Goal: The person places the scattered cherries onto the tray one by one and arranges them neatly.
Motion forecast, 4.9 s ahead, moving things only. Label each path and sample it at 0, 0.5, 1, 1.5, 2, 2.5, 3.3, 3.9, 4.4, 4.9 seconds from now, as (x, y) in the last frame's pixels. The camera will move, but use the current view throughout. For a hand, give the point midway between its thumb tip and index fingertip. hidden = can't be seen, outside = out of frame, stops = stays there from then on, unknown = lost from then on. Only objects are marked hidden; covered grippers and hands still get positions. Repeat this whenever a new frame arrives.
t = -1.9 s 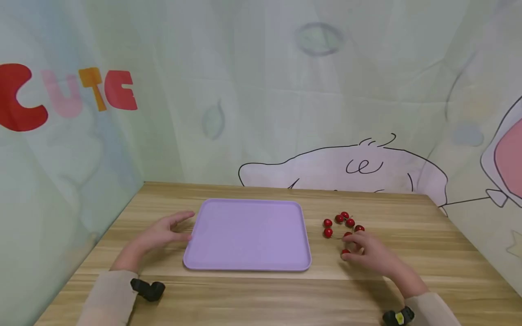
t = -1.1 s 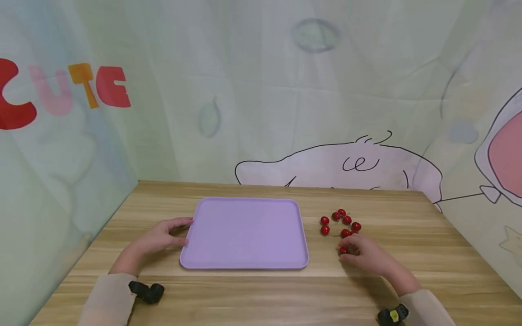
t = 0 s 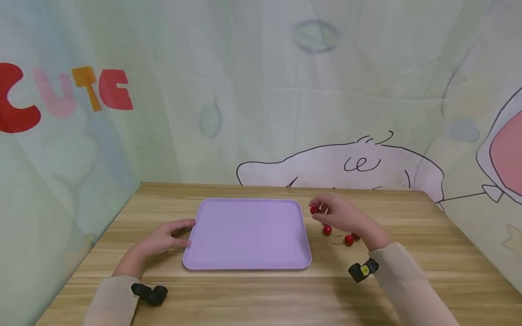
red cherry: (315, 210) (277, 197) (239, 195) (220, 206) (220, 215) (217, 217) stops
right hand: (300, 212) (264, 198) (228, 197) (209, 208) (209, 216) (206, 219) (206, 219) (239, 196) (311, 198) (331, 219)

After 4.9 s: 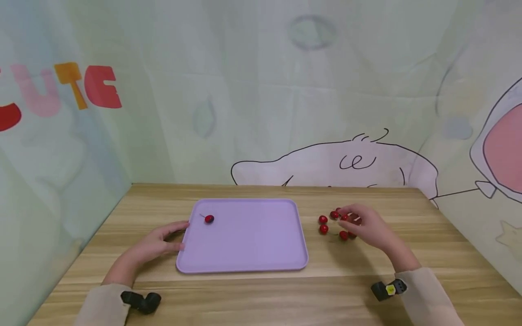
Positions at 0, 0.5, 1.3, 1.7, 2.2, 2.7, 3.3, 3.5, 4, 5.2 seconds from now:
red cherry: (343, 235) (343, 235) (340, 239) (340, 240) (341, 236) (332, 225) (311, 212) (301, 208) (280, 200) (235, 204)
right hand: (328, 218) (329, 228) (328, 239) (327, 241) (327, 238) (320, 226) (298, 214) (289, 210) (267, 201) (222, 204)

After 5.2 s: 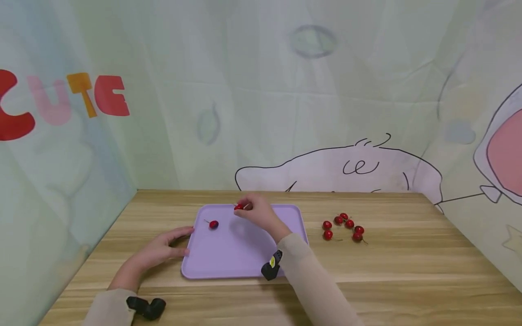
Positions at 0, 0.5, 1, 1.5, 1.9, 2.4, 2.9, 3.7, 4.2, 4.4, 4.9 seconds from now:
red cherry: (239, 208) (233, 215) (232, 219) stops
right hand: (227, 208) (222, 214) (221, 220) (221, 221) (221, 221) (221, 221) (229, 209) (277, 191) (300, 199) (306, 203) (312, 211)

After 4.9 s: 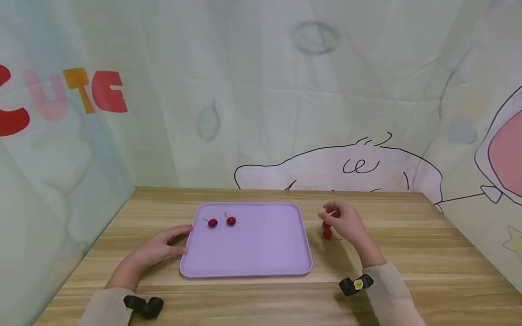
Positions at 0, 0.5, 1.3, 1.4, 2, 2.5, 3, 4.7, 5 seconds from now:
red cherry: (328, 234) (328, 234) (327, 234) (327, 234) (326, 233) (322, 222) (304, 206) (254, 212) (250, 215)
right hand: (311, 210) (313, 219) (314, 228) (313, 229) (311, 233) (307, 223) (288, 205) (242, 212) (238, 215)

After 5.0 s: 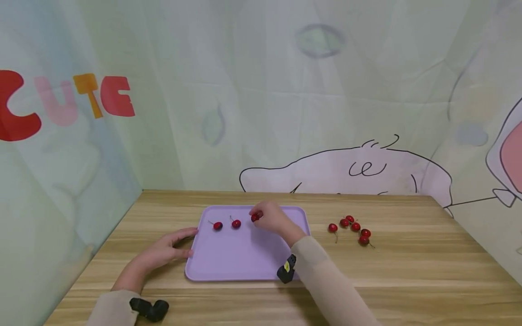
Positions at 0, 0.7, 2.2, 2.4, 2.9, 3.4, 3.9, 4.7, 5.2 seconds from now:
right hand: (243, 218) (242, 221) (242, 215) (246, 209) (277, 199) (302, 204) (311, 210) (317, 221) (316, 224)

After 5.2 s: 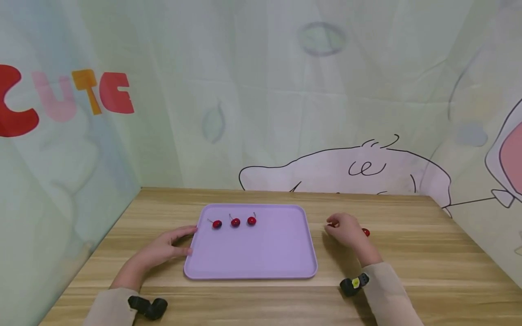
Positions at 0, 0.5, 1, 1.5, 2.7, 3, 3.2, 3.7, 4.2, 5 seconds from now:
red cherry: (331, 225) (329, 227) (329, 226) (317, 214) (279, 208) (273, 211) (270, 213) (267, 216) stops
right hand: (315, 223) (312, 227) (311, 226) (302, 212) (264, 207) (259, 210) (256, 212) (253, 216) (254, 219) (254, 220)

